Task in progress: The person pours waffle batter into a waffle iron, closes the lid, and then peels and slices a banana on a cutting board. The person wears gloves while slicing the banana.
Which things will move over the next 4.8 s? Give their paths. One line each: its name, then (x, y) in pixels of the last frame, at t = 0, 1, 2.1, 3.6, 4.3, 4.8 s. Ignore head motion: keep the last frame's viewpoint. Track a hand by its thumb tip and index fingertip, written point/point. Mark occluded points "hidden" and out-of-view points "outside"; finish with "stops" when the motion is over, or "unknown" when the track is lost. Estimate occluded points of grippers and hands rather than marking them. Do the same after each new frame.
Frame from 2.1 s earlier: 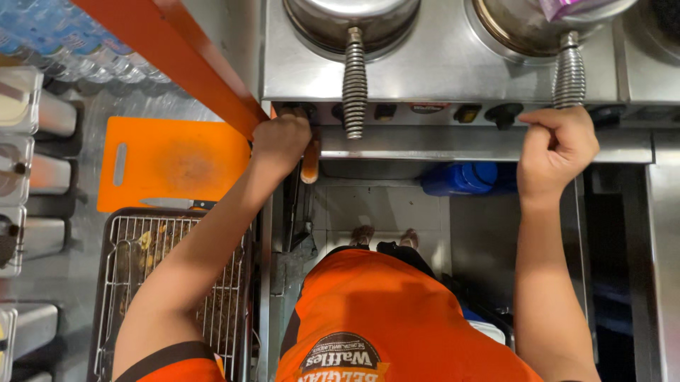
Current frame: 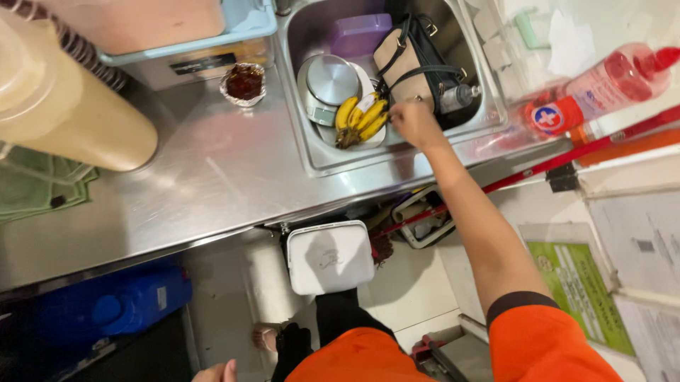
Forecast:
bunch of small yellow bananas: (360, 120) (379, 117) (380, 116) (384, 129) (397, 100) (389, 96)
left hand: (233, 361)/(228, 367) (303, 288)/(300, 289) (302, 292)/(298, 298) (316, 289)/(309, 289) (309, 287)/(307, 285) (304, 288)/(303, 289)
right hand: (395, 119)/(390, 113) (402, 137)/(396, 124) (407, 129)/(400, 127) (373, 122)/(374, 119) (415, 80)/(416, 91) (398, 73)/(399, 83)

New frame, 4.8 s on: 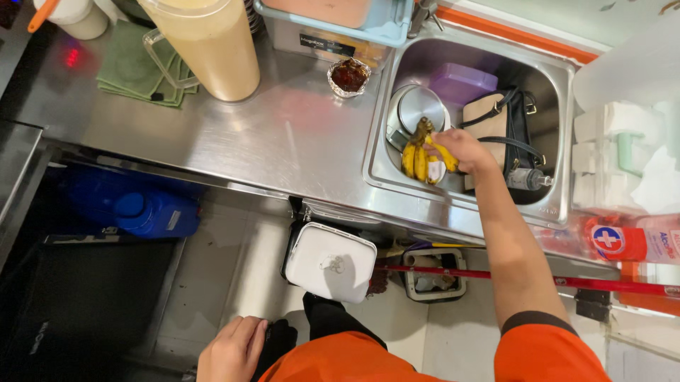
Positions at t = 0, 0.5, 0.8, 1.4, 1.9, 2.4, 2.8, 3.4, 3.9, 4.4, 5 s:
single small banana: (442, 153) (312, 193) (179, 339) outside outside outside stops
left hand: (261, 324)/(259, 324) (244, 327)/(235, 337) (175, 370)/(161, 356) outside outside outside outside outside outside outside outside
right hand: (432, 134)/(428, 143) (309, 185)/(305, 177) (179, 335)/(170, 316) outside outside outside outside outside outside outside outside

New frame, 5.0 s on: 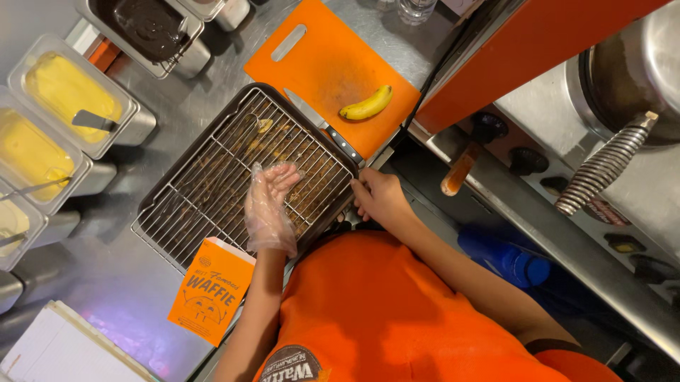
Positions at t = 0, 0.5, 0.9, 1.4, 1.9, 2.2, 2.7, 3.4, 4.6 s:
single small banana: (368, 105) (368, 105) (368, 105) (359, 110) (362, 114) (362, 114) (345, 100) (335, 112) (333, 103)
black-handled knife: (323, 125) (322, 117) (367, 126) (403, 140) (404, 134) (407, 140) (401, 138) (390, 132) (376, 140)
left hand: (254, 167)/(282, 164) (259, 170)/(283, 168) (283, 109)/(283, 104) (354, 123)/(359, 102) (351, 125)/(366, 107) (355, 128)/(365, 105) (363, 110)/(346, 91) (330, 71)/(340, 75) (314, 69)/(337, 83)
right hand: (350, 184)/(357, 193) (346, 154)/(348, 136) (374, 166)/(383, 154) (403, 177)/(412, 149) (405, 185)/(406, 154) (407, 184)/(411, 154) (404, 182)/(408, 151) (397, 180)/(399, 146) (391, 189)/(381, 152)

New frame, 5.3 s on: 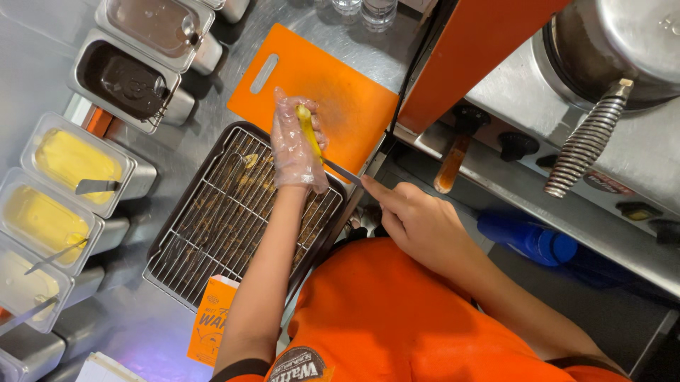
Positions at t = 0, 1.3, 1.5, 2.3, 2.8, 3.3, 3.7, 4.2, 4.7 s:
single small banana: (308, 129) (329, 128) (329, 133) (330, 133) (300, 135) (336, 145) (340, 169) (348, 164) (342, 157)
black-handled knife: (350, 175) (377, 140) (370, 134) (349, 132) (335, 99) (325, 109) stops
left hand: (277, 97)/(305, 111) (318, 114)/(312, 109) (327, 138)/(315, 131) (328, 137)/(317, 132) (288, 136)/(289, 136) (324, 145)/(322, 149) (334, 132)/(332, 140) (327, 129)/(324, 138) (331, 151)/(330, 138)
right hand: (385, 212)/(366, 180) (398, 185)/(391, 149) (388, 181)/(383, 145) (373, 173)/(363, 139) (359, 137)/(346, 104) (337, 148)/(332, 139) (349, 168)/(334, 157) (360, 163)/(343, 146) (352, 158)/(349, 141)

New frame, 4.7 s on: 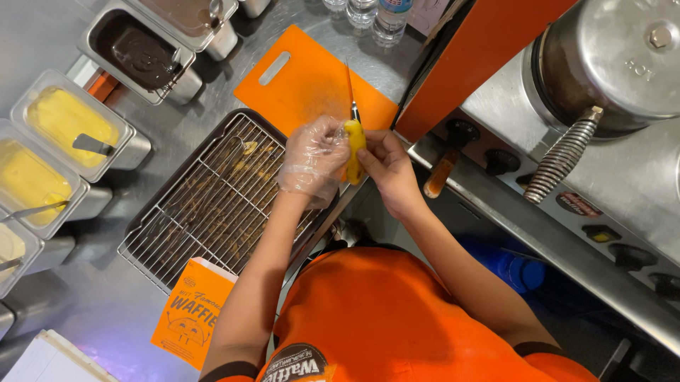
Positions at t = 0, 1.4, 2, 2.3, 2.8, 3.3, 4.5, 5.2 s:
single small banana: (353, 151) (343, 137) (321, 122) (326, 131) (333, 125) (336, 119) (327, 120) (327, 120)
black-handled knife: (352, 100) (352, 100) (353, 108) (358, 111) (362, 140) (368, 143) (368, 150) (345, 142)
yellow banana peel: hidden hidden hidden (309, 105) (336, 117) (340, 112) (304, 90) (268, 114)
left hand: (344, 143)/(344, 132) (336, 128)/(337, 131) (312, 131)/(311, 118) (312, 133)/(310, 108) (339, 132)/(326, 116) (321, 134)/(323, 124) (309, 100)/(309, 93) (273, 121)/(269, 114)
right hand: (361, 153)/(360, 137) (358, 141)/(350, 133) (353, 142)/(365, 119) (359, 139)/(367, 120) (360, 170)/(363, 154) (364, 175)/(366, 157) (364, 181)/(366, 163) (361, 171)/(358, 152)

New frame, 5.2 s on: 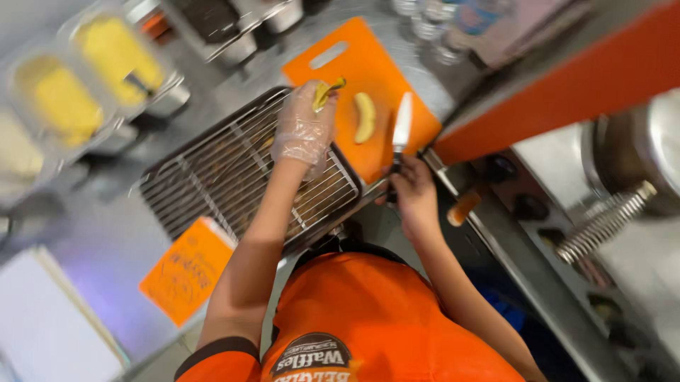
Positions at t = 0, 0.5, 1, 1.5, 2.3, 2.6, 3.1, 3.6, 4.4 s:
single small banana: (364, 117) (364, 117) (364, 117) (364, 117) (364, 117) (370, 118) (369, 142) (375, 139) (373, 137)
black-handled knife: (399, 143) (401, 136) hidden hidden (420, 192) (402, 183) (397, 160) (395, 147) (398, 145)
yellow banana peel: (326, 93) outside outside outside hidden hidden hidden hidden hidden
left hand: (331, 102)/(328, 94) outside outside outside (268, 251)/(272, 241) (378, 135)/(357, 123) (374, 147)/(367, 128) (378, 144)/(377, 122) (372, 147)/(373, 124)
right hand: (397, 177)/(398, 158) (392, 148)/(389, 151) (298, 213)/(297, 225) (324, 199)/(324, 211) (416, 219)/(424, 204) (403, 211)/(415, 189) (397, 199)/(403, 166) (394, 189)/(399, 156) (399, 191)/(402, 158)

